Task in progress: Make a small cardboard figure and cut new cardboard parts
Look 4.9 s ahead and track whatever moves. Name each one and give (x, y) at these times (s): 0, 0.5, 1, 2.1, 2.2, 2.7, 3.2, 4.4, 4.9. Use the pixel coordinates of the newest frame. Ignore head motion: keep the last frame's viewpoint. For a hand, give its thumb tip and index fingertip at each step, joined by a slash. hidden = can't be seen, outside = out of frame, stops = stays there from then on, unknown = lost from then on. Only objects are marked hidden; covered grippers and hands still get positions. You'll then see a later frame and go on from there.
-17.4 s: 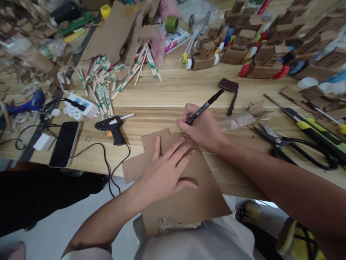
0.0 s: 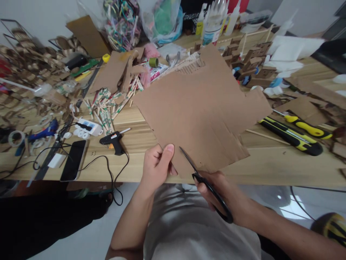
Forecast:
brown cardboard sheet with torn patch: (198, 111) (196, 110) (195, 111) (190, 109) (189, 110) (192, 109) (188, 109) (184, 118) (186, 116)
left hand: (174, 143)/(169, 163) (172, 143)/(169, 163) (173, 141)/(169, 163) (174, 144)/(168, 167) (174, 144)/(168, 167) (175, 148)/(171, 173) (163, 140)/(167, 166) (163, 146)/(167, 171) (163, 146)/(167, 173)
right hand: (191, 180)/(204, 196) (187, 178)/(205, 192) (188, 178)/(198, 192) (197, 182)/(196, 192) (195, 180)/(197, 191) (199, 182)/(200, 190) (197, 179)/(202, 191) (197, 183)/(202, 188) (195, 181)/(208, 188)

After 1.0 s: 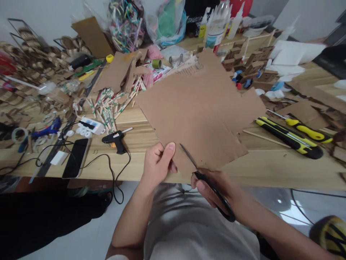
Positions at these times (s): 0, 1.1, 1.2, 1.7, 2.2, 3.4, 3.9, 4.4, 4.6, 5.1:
brown cardboard sheet with torn patch: (198, 112) (193, 110) (192, 111) (195, 110) (191, 110) (187, 119) (189, 117) (190, 116) (192, 118) (196, 120)
left hand: (176, 141)/(171, 162) (177, 143)/(170, 167) (177, 144)/(170, 167) (178, 147)/(173, 172) (166, 140)/(169, 165) (166, 146)/(168, 171) stops
right hand: (190, 177)/(199, 192) (199, 181)/(197, 192) (196, 179)/(198, 191) (201, 181)/(201, 190) (199, 179)/(203, 191) (199, 182)/(203, 188) (197, 180)/(209, 188) (192, 183)/(208, 187) (188, 185)/(212, 193) (197, 191)/(205, 201)

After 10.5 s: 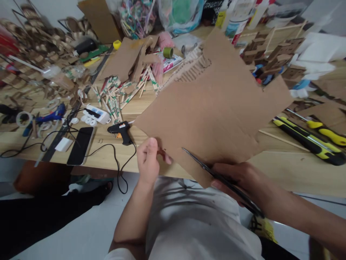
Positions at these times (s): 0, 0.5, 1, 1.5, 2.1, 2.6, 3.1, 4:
brown cardboard sheet with torn patch: (210, 110) (204, 119) (204, 118) (205, 117) (208, 122) (207, 121) (204, 120) (206, 123)
black scissors: (220, 179) (220, 183) (221, 185) (219, 185) (226, 186) (231, 188) (225, 182) (231, 186)
left hand: (156, 137)/(164, 156) (160, 135)/(159, 152) (162, 135)/(159, 154) (162, 137)/(160, 155) (166, 136)/(163, 155) (166, 136)/(163, 153) (166, 137)/(163, 155) (166, 140)/(164, 159)
right hand: (202, 175)/(230, 191) (202, 179)/(226, 196) (206, 186)/(224, 192) (203, 186)/(229, 195) (209, 189)/(233, 195) (212, 188)/(231, 195) (204, 182)/(228, 189) (215, 187)/(229, 194)

